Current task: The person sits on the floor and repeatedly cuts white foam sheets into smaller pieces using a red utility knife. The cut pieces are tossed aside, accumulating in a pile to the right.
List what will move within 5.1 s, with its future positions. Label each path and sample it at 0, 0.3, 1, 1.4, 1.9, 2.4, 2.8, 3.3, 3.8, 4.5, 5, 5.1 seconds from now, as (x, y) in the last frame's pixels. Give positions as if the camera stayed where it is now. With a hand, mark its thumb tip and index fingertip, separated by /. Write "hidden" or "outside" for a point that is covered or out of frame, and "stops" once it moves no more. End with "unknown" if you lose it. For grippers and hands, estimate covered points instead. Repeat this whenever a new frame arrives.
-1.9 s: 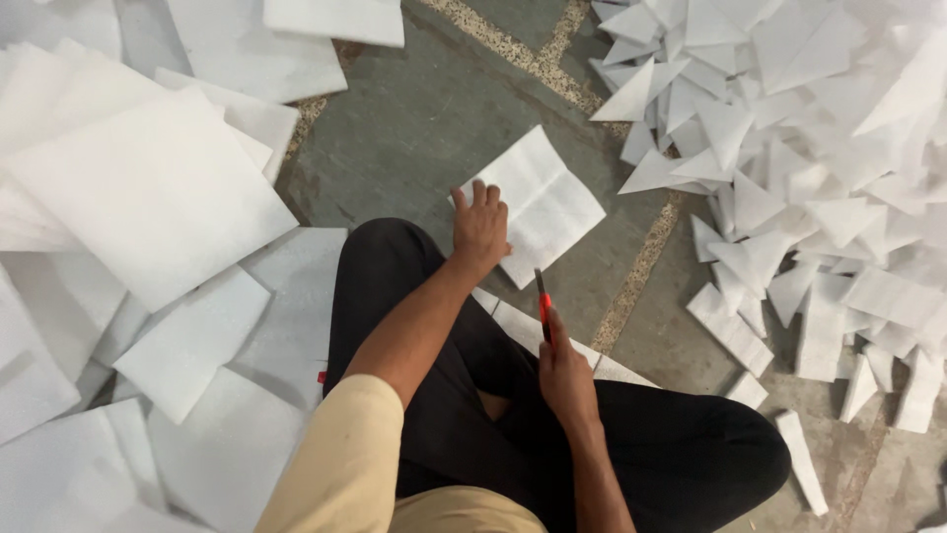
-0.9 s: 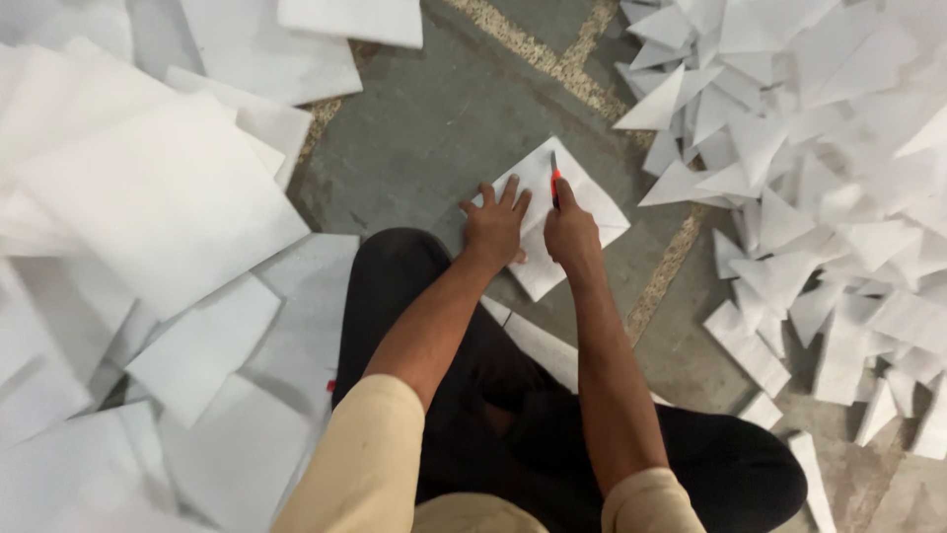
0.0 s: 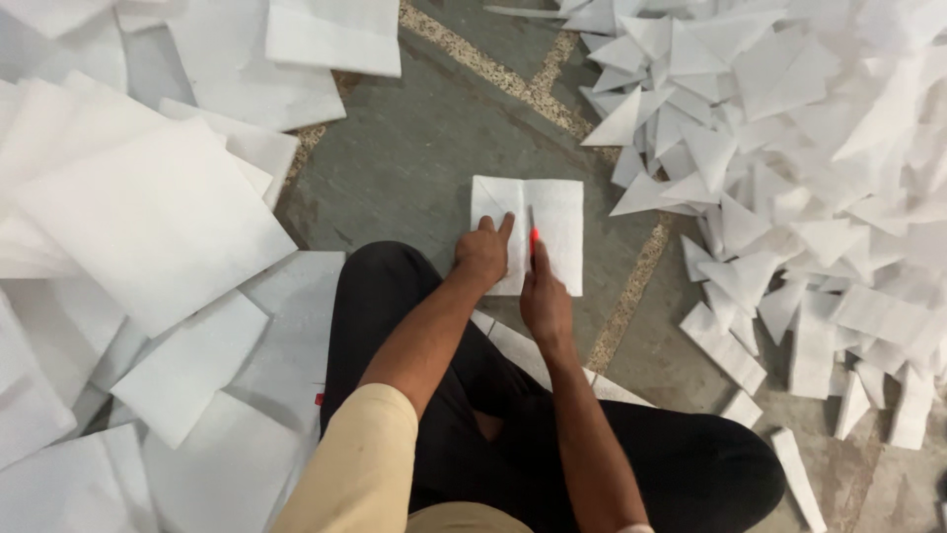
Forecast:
red utility knife: (534, 237) (532, 204) (532, 343) (540, 303) (530, 202) (529, 195) (524, 332) (607, 273) (566, 277) (648, 295) (650, 322) (663, 327)
white foam sheet: (527, 237) (526, 233) (527, 233) (531, 234) (525, 228) (524, 228) (525, 229) (546, 234) (543, 252) (560, 291) (558, 333) (566, 335)
left hand: (501, 263)/(506, 211) (499, 248)/(508, 207) (498, 252)/(505, 214) (502, 248)/(511, 222) (502, 243)/(510, 208) (501, 247)/(509, 208) (499, 248)/(508, 209) (506, 223)/(492, 190) (543, 259)/(547, 237) (514, 254)/(518, 242) (567, 284)/(580, 227) (574, 302)/(594, 258)
right hand: (529, 270)/(541, 237) (527, 239)/(538, 206) (534, 382)/(539, 339) (536, 342)/(550, 305) (524, 235)/(536, 201) (524, 224)/(535, 193) (528, 372)/(533, 330) (580, 282)/(593, 276) (554, 280)/(549, 266) (613, 299)/(611, 291) (612, 328)/(610, 325) (620, 330)/(619, 324)

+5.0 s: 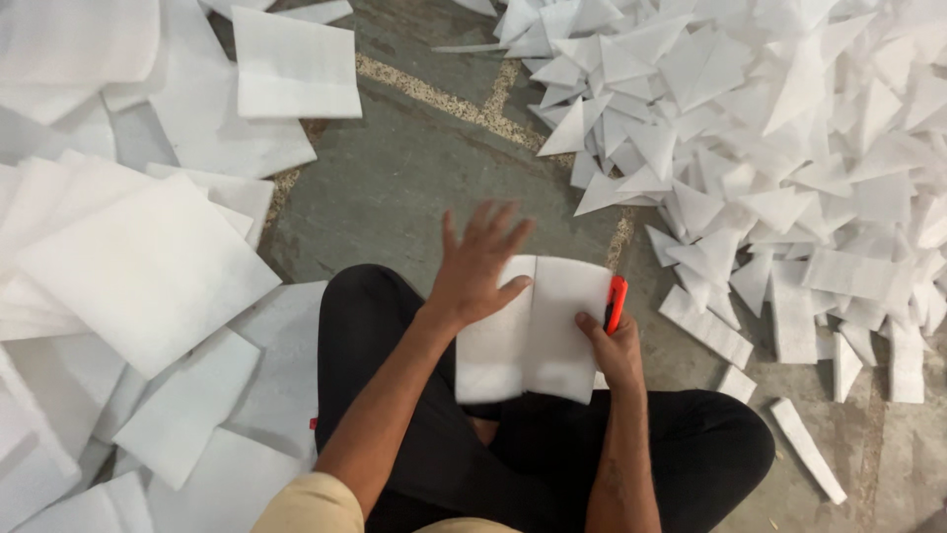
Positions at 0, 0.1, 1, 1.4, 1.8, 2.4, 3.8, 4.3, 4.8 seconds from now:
red utility knife: (616, 303) (628, 305) (616, 305) (619, 288) (619, 310) (547, 308) (671, 274) (601, 293) (571, 297)
white foam sheet: (533, 329) (537, 327) (534, 296) (559, 311) (566, 314) (513, 331) (507, 280) (540, 316) (523, 310)
left hand: (523, 276)/(522, 220) (534, 292)/(547, 250) (505, 262)/(503, 245) (543, 293)/(543, 285) (543, 321)/(542, 295) (519, 294)/(518, 282) (479, 266)/(482, 256) (542, 291)/(538, 268) (506, 283)/(523, 275)
right hand: (581, 314)/(580, 313) (589, 315)/(588, 310) (589, 326)/(591, 307) (581, 288)/(583, 286) (577, 299)/(585, 295) (530, 332)/(540, 298) (644, 269)/(647, 276) (563, 302)/(564, 298) (541, 310)/(549, 304)

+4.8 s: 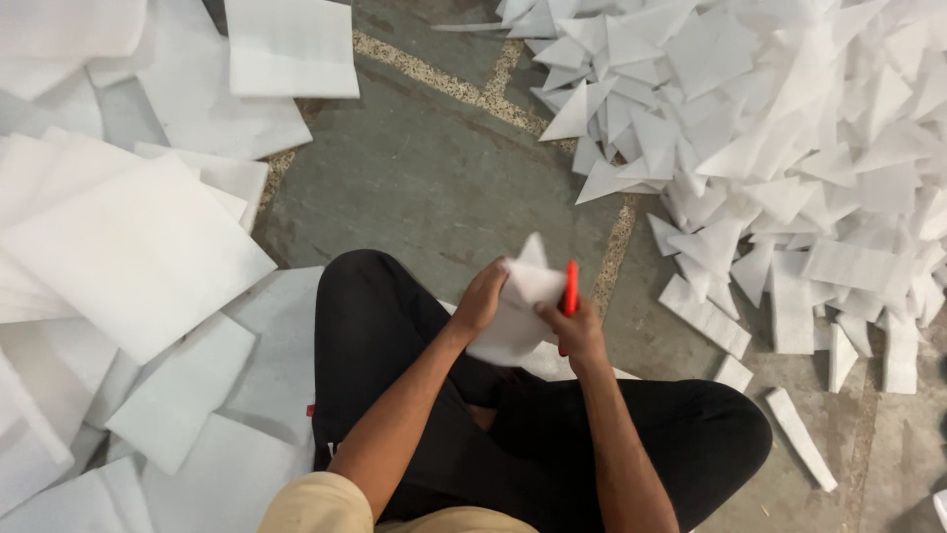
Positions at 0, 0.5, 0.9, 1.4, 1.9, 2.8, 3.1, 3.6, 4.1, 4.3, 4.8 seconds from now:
red utility knife: (571, 292) (573, 300) (561, 305) (643, 261) (684, 261) (497, 274) (473, 195) (468, 182) (508, 349) (509, 331) (474, 193)
white foam sheet: (522, 303) (529, 286) (516, 289) (623, 222) hidden hidden hidden hidden hidden hidden hidden
white foam sheet: (139, 256) (139, 256) (139, 256) (139, 256) (129, 240) (480, 238) (481, 236) (484, 235) (485, 236) (478, 223) (482, 236)
left hand: (505, 276)/(523, 268) (509, 281)/(514, 271) (492, 277)/(498, 266) (354, 254)/(327, 217) (191, 279)/(177, 238) (458, 281)/(456, 217) (462, 282)/(458, 215) (466, 281)/(459, 212) (467, 284)/(463, 218) (470, 278)/(461, 219) (466, 271)/(452, 212)
right hand: (540, 304)/(548, 298) (548, 304)/(549, 292) (526, 320)/(534, 313) (590, 281)/(593, 267) (661, 259)/(674, 243) (499, 300)/(510, 260) (483, 237)/(481, 195) (482, 215)/(473, 179) (521, 384)/(515, 342) (518, 366)/(516, 324) (481, 229)/(480, 192)

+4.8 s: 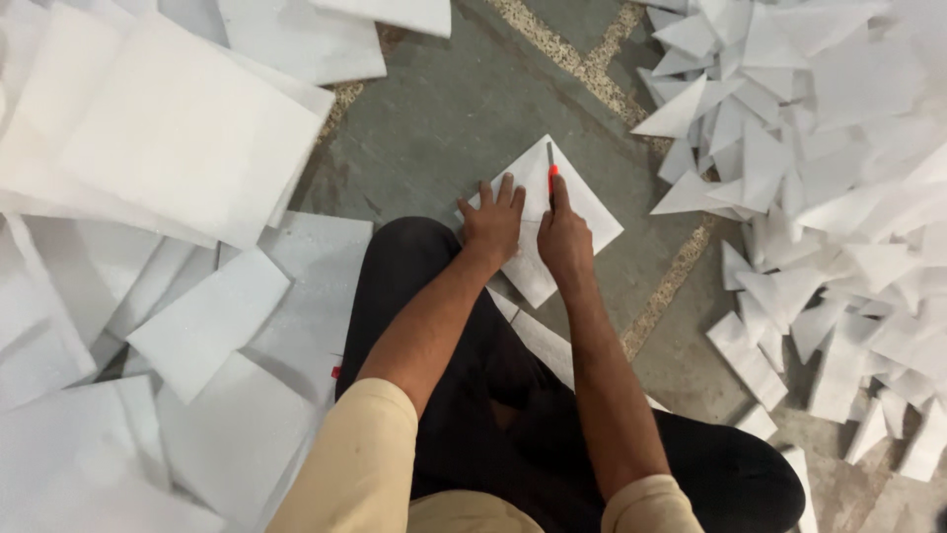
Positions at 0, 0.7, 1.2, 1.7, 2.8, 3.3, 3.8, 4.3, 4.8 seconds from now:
red utility knife: (553, 175) (542, 320) (552, 243) (558, 188) (559, 198) (557, 192) (586, 300) (614, 281) (605, 279)
white foam sheet: (542, 221) (543, 222) (551, 217) (552, 218) (545, 213) (547, 214) (560, 231) (559, 263) (568, 256)
left hand: (517, 253)/(520, 188) (519, 251)/(522, 187) (522, 257)/(525, 194) (515, 243)/(526, 192) (527, 245)/(534, 189) (525, 242)/(535, 192) (525, 248)/(548, 220) (544, 245)/(529, 214) (562, 259)/(565, 238)
right hand: (549, 215)/(560, 175) (541, 362)/(548, 315) (548, 281)/(562, 244) (553, 226)/(563, 190) (554, 238)/(568, 199) (555, 233)/(562, 195) (578, 335)/(587, 323) (596, 283)/(591, 285) (578, 283)/(573, 278)

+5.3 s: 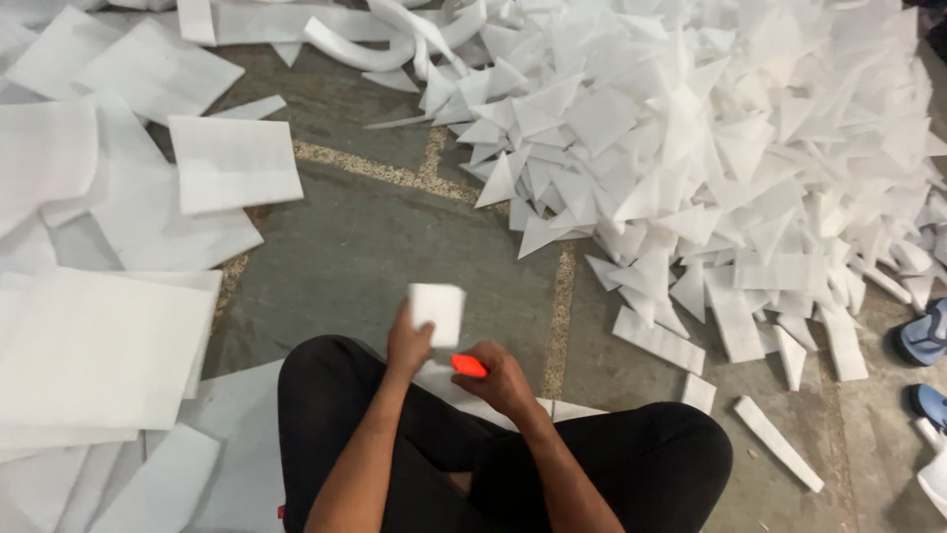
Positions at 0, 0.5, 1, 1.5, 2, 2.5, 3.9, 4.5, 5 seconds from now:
red utility knife: (468, 366) (496, 349) (556, 316) (506, 353) (597, 333) (531, 335) (418, 262) (429, 294) (467, 382)
white foam sheet: (435, 314) (475, 359) (418, 316) (470, 414) hidden hidden hidden hidden hidden
white foam sheet: (104, 348) (104, 348) (104, 348) (104, 348) (104, 348) (10, 403) (414, 299) stops
left hand: (435, 329)/(430, 309) (467, 384)/(470, 350) (421, 313)/(400, 303) (492, 410)/(492, 373) (614, 215)/(600, 144) (173, 391)/(62, 360) (410, 324)/(404, 285) (411, 315)/(405, 282) (420, 323)/(417, 311)
right hand: (459, 377)/(465, 358) (485, 385)/(493, 350) (529, 334)/(551, 331) (509, 366)/(517, 355) (576, 328)/(575, 333) (511, 339)/(512, 340) (431, 296)/(424, 263) (440, 318)/(430, 289) (481, 416)/(475, 378)

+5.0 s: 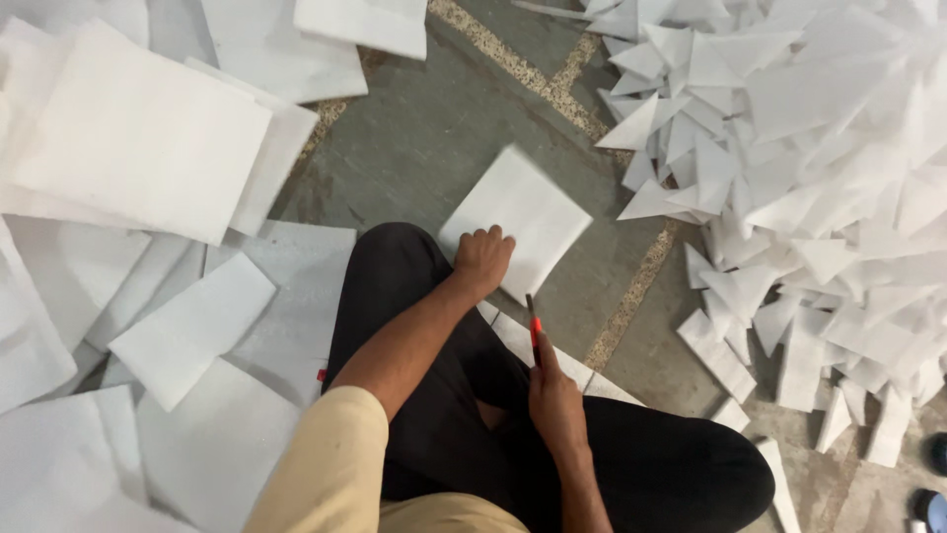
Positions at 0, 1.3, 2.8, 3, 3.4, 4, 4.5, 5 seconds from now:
red utility knife: (536, 330) (528, 349) (536, 333) (539, 307) (534, 213) (531, 303) (577, 289) (590, 274)
white foam sheet: (515, 224) (522, 237) (530, 224) (527, 228) (527, 229) (526, 229) (528, 253) (531, 278)
left hand: (499, 251)/(500, 237) (501, 268)/(502, 208) (503, 251)/(502, 241) (503, 258)/(506, 235) (505, 266)/(512, 211) (506, 266)/(511, 211) (505, 238)/(498, 205) (512, 254)/(508, 227)
right hand: (536, 368)/(544, 329) (532, 381)/(536, 343) (536, 370)/(545, 333) (536, 342)/(548, 306) (531, 249)/(541, 215) (532, 334)/(537, 300) (560, 313)/(561, 307) (568, 280)/(565, 274)

